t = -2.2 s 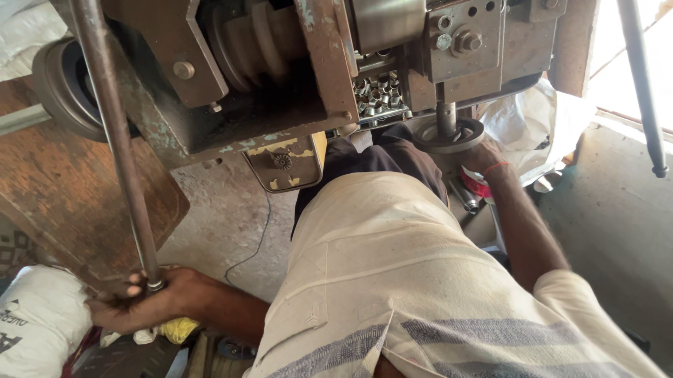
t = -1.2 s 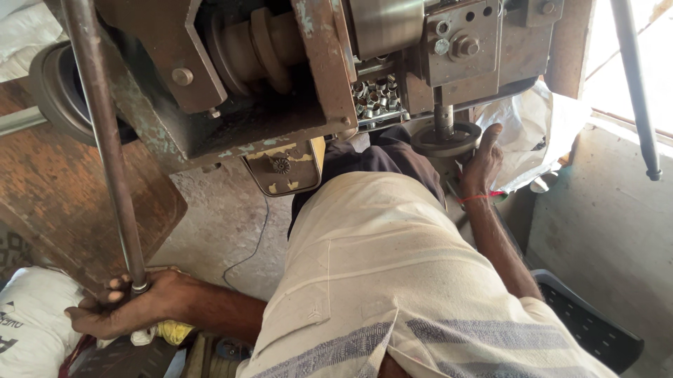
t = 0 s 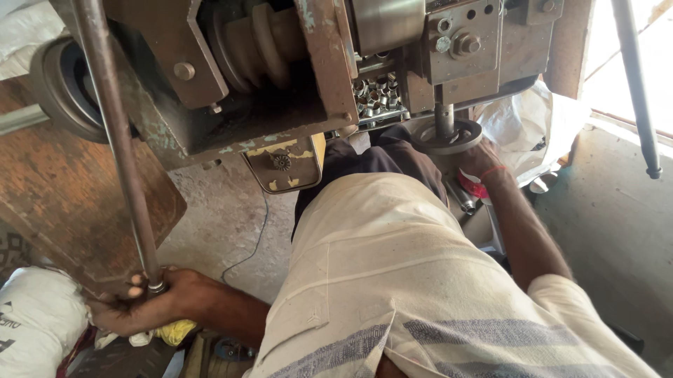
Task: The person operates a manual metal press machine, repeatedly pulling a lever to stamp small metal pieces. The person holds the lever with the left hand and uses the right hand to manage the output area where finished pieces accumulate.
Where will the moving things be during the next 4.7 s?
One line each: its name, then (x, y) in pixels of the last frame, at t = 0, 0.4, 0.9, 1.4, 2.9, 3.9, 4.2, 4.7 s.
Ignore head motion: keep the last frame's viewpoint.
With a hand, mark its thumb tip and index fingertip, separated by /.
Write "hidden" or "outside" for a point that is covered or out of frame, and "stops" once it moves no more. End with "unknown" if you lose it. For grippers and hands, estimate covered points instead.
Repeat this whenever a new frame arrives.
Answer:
left hand: (81, 311)/(94, 290) (60, 319)/(83, 301) (72, 315)/(83, 297) (64, 314)/(87, 297) (63, 315)/(73, 296) (66, 312)/(92, 297) (63, 315)/(87, 298) (64, 313)/(76, 298)
right hand: (438, 150)/(441, 138) (451, 150)/(440, 141) (496, 136)/(465, 137) (497, 130)/(471, 159) (430, 152)/(425, 155) (420, 148)/(420, 147) (435, 167)/(423, 169) (427, 162)/(428, 156)

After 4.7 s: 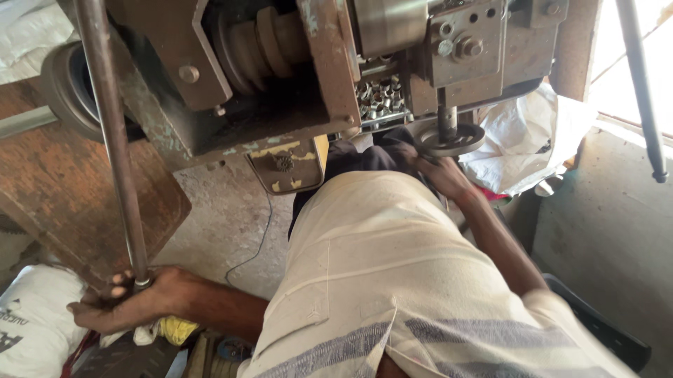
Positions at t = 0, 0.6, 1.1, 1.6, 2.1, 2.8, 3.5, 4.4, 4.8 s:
right hand: (428, 163)/(430, 157) (489, 135)/(460, 145) (509, 125)/(470, 149) (466, 143)/(453, 148) (432, 154)/(432, 140) (482, 139)/(458, 145) (431, 149)/(429, 157) (426, 165)/(419, 153) (422, 154)/(420, 151)

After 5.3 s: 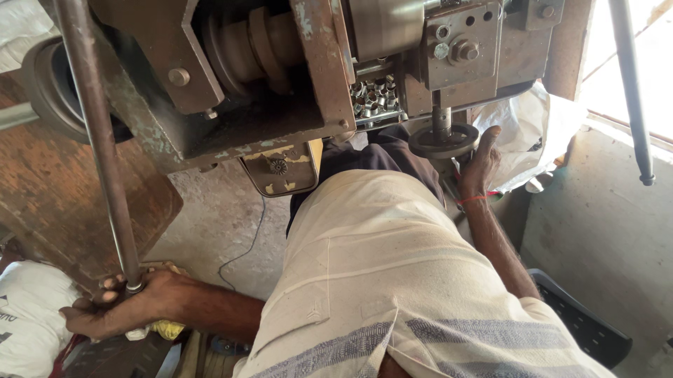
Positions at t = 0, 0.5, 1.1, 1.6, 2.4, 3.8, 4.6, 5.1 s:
left hand: (56, 320)/(77, 299) (61, 317)/(71, 296) (60, 322)/(62, 298) (59, 318)/(88, 305) (52, 324)/(66, 299) (49, 321)/(71, 300) (64, 319)/(77, 298) (58, 316)/(77, 299)
right hand: (500, 129)/(464, 143) (467, 140)/(448, 158) (428, 168)/(423, 168) (435, 166)/(426, 160) (495, 127)/(460, 146) (421, 166)/(417, 163) (498, 130)/(464, 138) (426, 149)/(423, 169)

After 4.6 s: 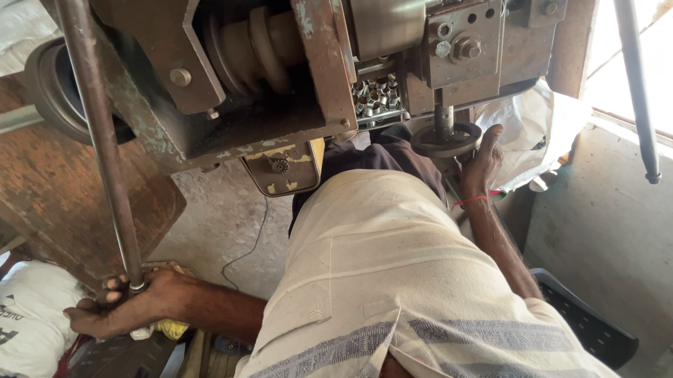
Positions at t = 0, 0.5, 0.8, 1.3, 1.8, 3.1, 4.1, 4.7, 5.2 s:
left hand: (67, 319)/(79, 298) (61, 316)/(80, 299) (58, 317)/(86, 302) (75, 314)/(88, 295) (61, 316)/(85, 302) (49, 317)/(82, 307) (54, 325)/(76, 301) (52, 320)/(82, 303) (52, 324)/(63, 302)
right hand: (500, 128)/(466, 137) (427, 148)/(425, 168) (462, 144)/(453, 146) (428, 157)/(422, 144) (419, 154)/(418, 151) (437, 170)/(428, 169) (442, 146)/(432, 158) (500, 124)/(462, 142) (497, 119)/(461, 144)

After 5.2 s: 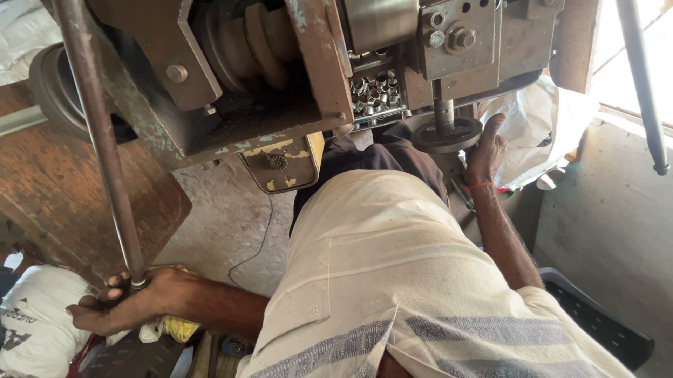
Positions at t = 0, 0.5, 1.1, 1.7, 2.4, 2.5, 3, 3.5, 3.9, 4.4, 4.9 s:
left hand: (63, 320)/(74, 298) (56, 318)/(87, 303) (77, 308)/(101, 299) (66, 317)/(96, 305) (50, 322)/(70, 306) (52, 323)/(68, 306) (67, 307)/(97, 296) (86, 308)/(102, 292) (65, 313)/(91, 297) (58, 315)/(90, 302) (61, 315)/(84, 298)
right hand: (502, 115)/(466, 141) (407, 147)/(410, 152) (434, 145)/(434, 134) (445, 140)/(445, 134) (500, 120)/(465, 137) (503, 115)/(468, 142) (427, 148)/(426, 148) (437, 144)/(438, 132) (449, 145)/(437, 140) (492, 133)/(464, 132) (508, 119)/(467, 138)

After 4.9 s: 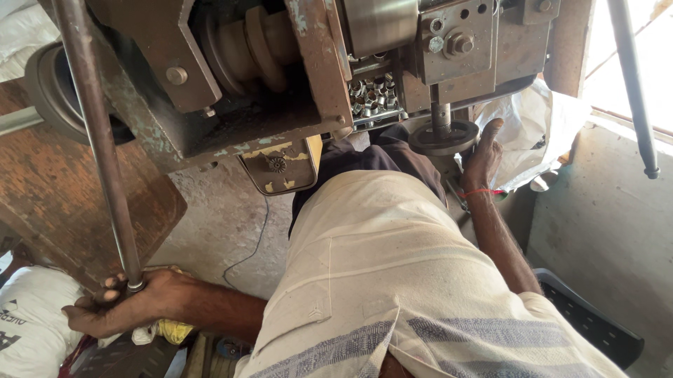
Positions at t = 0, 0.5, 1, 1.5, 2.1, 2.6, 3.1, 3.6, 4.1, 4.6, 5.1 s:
left hand: (57, 318)/(81, 301) (54, 317)/(85, 302) (67, 316)/(81, 297) (52, 316)/(82, 304) (56, 315)/(84, 303) (60, 315)/(79, 298) (62, 314)/(92, 302) (57, 319)/(78, 301) (69, 314)/(92, 301) (67, 317)/(95, 301) (58, 314)/(83, 298)
right hand: (505, 124)/(465, 141) (459, 138)/(450, 141) (437, 147)/(437, 133) (426, 147)/(424, 145) (495, 123)/(459, 135) (402, 147)/(403, 145) (435, 146)/(428, 143) (451, 147)/(441, 138) (494, 133)/(464, 142) (476, 136)/(455, 158) (450, 153)/(440, 159)

